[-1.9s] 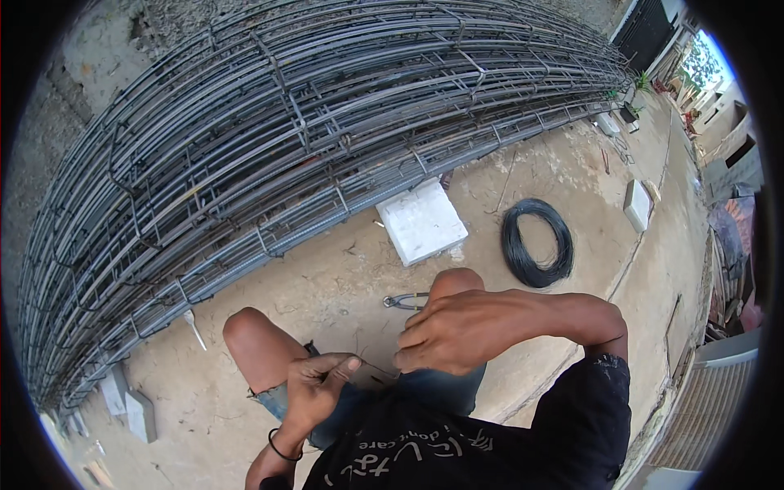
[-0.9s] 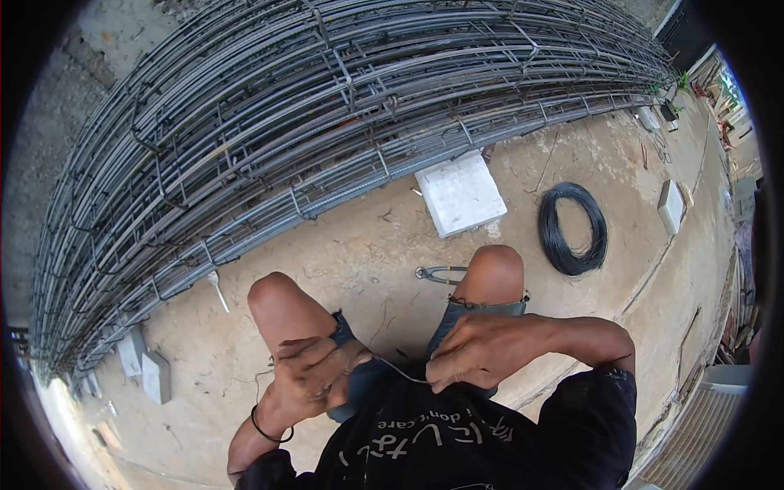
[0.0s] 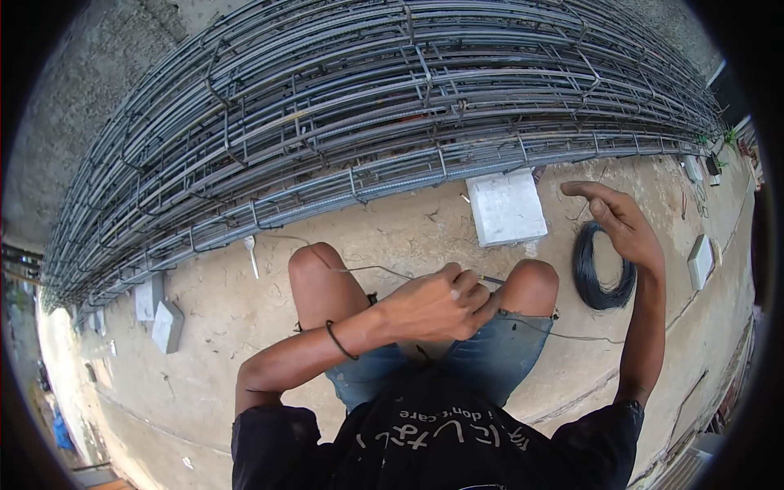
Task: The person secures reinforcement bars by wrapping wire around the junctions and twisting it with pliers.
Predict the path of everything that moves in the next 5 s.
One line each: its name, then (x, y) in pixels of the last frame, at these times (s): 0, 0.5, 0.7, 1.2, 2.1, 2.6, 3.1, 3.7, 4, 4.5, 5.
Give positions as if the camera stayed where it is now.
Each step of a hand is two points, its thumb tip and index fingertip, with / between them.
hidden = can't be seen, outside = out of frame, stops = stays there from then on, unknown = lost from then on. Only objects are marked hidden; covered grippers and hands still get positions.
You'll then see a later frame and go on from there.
length of thin tie wire: (410, 278) (493, 321) (475, 307) (448, 232) (457, 217) (446, 201) (365, 160) (360, 160) (356, 159) (419, 220) (435, 258)
left hand: (464, 319)/(489, 298) (492, 372)/(501, 360) (479, 370)/(488, 358) (363, 212)/(375, 185) (350, 176)/(358, 162) (356, 178)/(359, 161) (356, 180)/(358, 166) (353, 177)/(355, 153) (354, 181)/(356, 154) (356, 176)/(356, 158) (379, 161)/(385, 154)
right hand: (588, 212)/(572, 198) (411, 244)/(414, 210) (401, 231)/(404, 217) (421, 166)/(413, 176) (404, 157)/(400, 167) (375, 157)/(380, 168) (363, 158)/(368, 155) (362, 161)/(363, 154) (360, 160)/(359, 155) (412, 170)/(410, 175) (405, 168)/(409, 176)

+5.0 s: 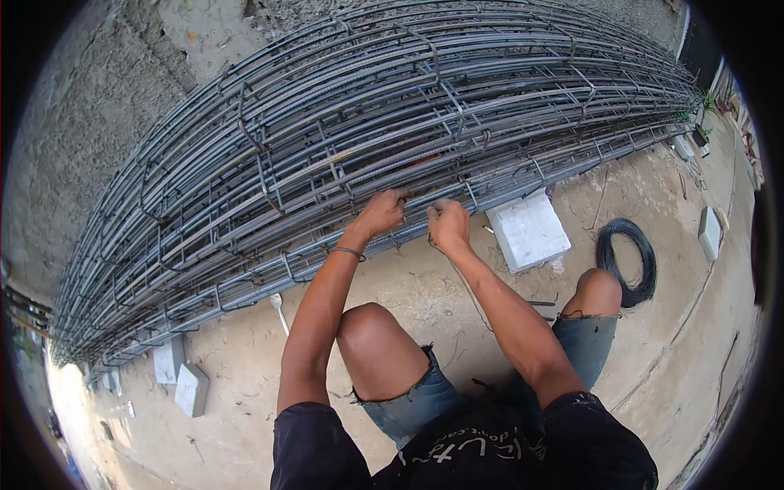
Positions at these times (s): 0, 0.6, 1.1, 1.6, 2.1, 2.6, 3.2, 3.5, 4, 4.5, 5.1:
length of thin tie wire: (469, 292) (388, 328) (460, 268) (579, 276) (532, 260) (516, 253) (508, 283) (497, 280) (494, 258) (495, 266) (494, 275)
left hand: (401, 206)/(405, 198) (254, 254)/(268, 261) (280, 345)/(283, 337) (372, 267)/(388, 255) (358, 213)/(360, 206) (369, 203)/(368, 212) (359, 221)/(354, 217) (357, 234)/(359, 226) (364, 237)/(365, 235) (370, 231)/(372, 233) (370, 248)/(372, 236)
right hand: (427, 209)/(431, 216) (488, 392)/(469, 375) (632, 175)/(628, 159) (639, 121)/(621, 100) (440, 239)/(442, 239) (425, 225)/(424, 227) (401, 234)/(399, 230) (392, 236)/(394, 237) stops

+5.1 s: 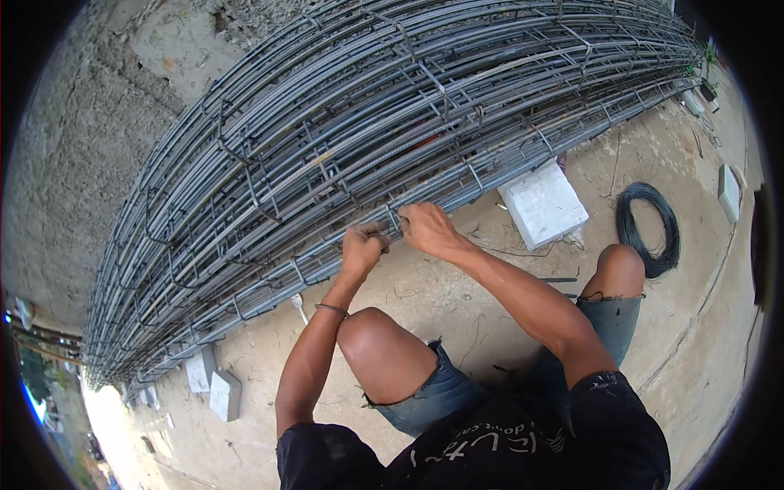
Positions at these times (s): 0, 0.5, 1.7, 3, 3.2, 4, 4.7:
length of thin tie wire: (514, 254) (513, 245) (513, 233) (390, 193) (389, 193) (513, 201) (491, 238)
left hand: (384, 236)/(386, 223) (373, 227)/(379, 223) (377, 202)/(369, 193) (406, 198)/(390, 182) (396, 200)/(389, 189) (391, 191)/(386, 190) (395, 193)/(400, 198)
right hand: (410, 221)/(412, 222) (411, 221)/(411, 221) (413, 223)/(414, 222) (395, 186)/(397, 181) (393, 186)/(400, 179) (424, 211)/(417, 211) (515, 259)/(524, 273)

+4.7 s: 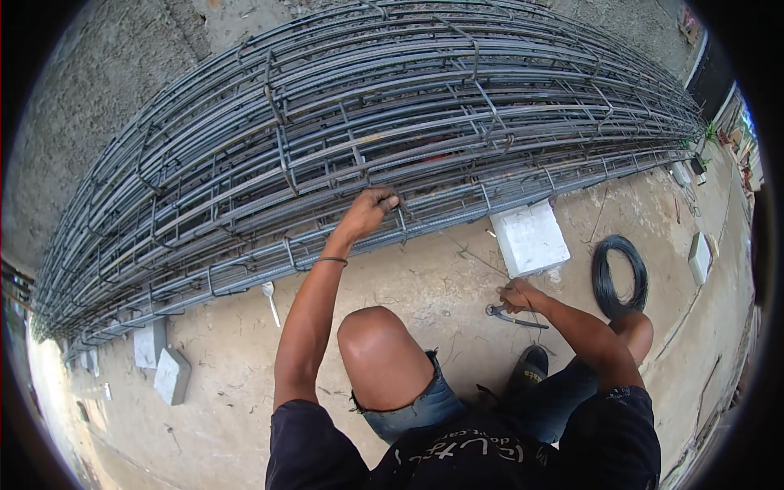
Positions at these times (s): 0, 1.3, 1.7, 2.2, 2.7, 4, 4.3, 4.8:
length of thin tie wire: (480, 260) (529, 165) (502, 151) (478, 154) (486, 134) (486, 292) (484, 305) hidden
steel pincer pliers: (512, 315) (507, 316) (506, 314) (449, 254) (416, 194) (439, 217) (440, 227) (427, 245)
left hand: (396, 199)/(398, 206) (403, 209)/(401, 196) (401, 206)/(396, 200) (395, 211)/(392, 203) (396, 208)/(396, 198) (431, 225)/(436, 247) (441, 210)/(462, 212) (440, 219)/(439, 242)
right hand: (493, 284)/(497, 299) (523, 327)/(514, 302) (519, 325)/(512, 307) (480, 275)/(470, 254) (453, 196)/(429, 173) (486, 232)/(485, 241) (490, 262)/(478, 267) (465, 280)/(462, 291)

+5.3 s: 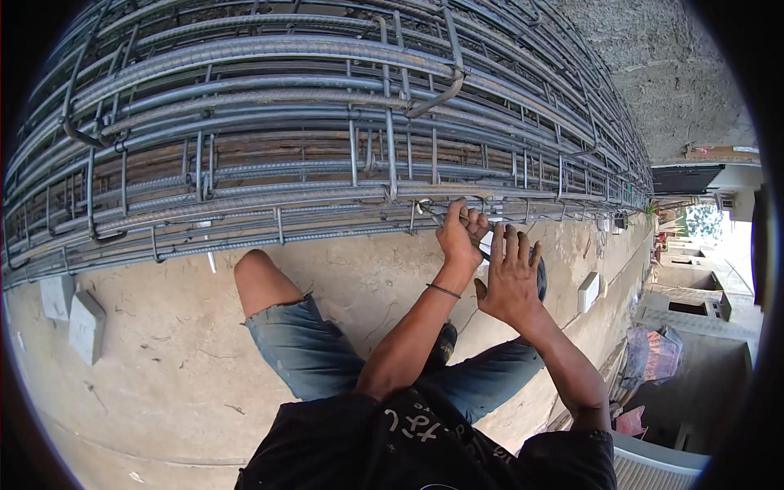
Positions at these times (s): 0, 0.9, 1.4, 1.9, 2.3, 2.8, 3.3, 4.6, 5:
length of thin tie wire: hidden (510, 326) (507, 325) (530, 323) (549, 321) (520, 330) (490, 337) (504, 320) (521, 323)
steel pincer pliers: (463, 224) (461, 238) (464, 241) (477, 214) (462, 240) (485, 221) (459, 252) (477, 235) (479, 244)
left hand: (462, 197)/(464, 213) (459, 212)/(462, 228) (461, 211)/(458, 228) (461, 191)/(470, 203) (455, 203)/(457, 222) (462, 193)/(468, 206) (457, 217)/(461, 220) (447, 199)/(458, 213) (447, 206)/(457, 218)
right hand: (485, 271)/(508, 228) (461, 281)/(472, 284) (473, 278)/(481, 267) (505, 228)/(509, 226) (472, 273)/(481, 278) (508, 234)/(513, 216) (459, 280)/(471, 289) (515, 271)/(524, 233) (524, 273)/(521, 268)

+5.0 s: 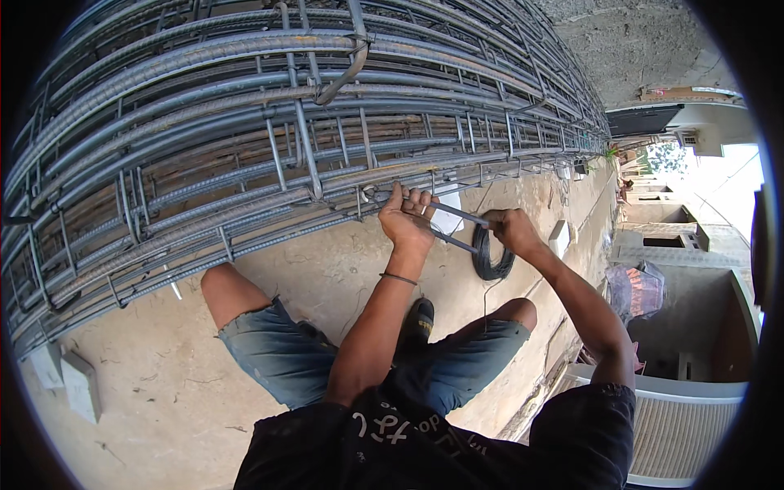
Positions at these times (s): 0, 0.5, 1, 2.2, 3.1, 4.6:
length of thin tie wire: (490, 288) (522, 269) hidden (447, 316) (475, 224) (503, 278)
steel pincer pliers: (431, 217) (419, 225) (410, 217) (405, 224) (372, 266) (331, 335)
left hand: (391, 184)/(402, 194) (394, 192)/(404, 198) (393, 189)/(405, 185) (430, 212)/(418, 216) (383, 284)/(357, 226) (332, 333)/(287, 286)
right hand: (483, 238)/(480, 233) (493, 227)/(488, 217) (435, 242)/(445, 198) (430, 271)/(434, 278) (413, 257)/(405, 241) (375, 318)/(386, 315)

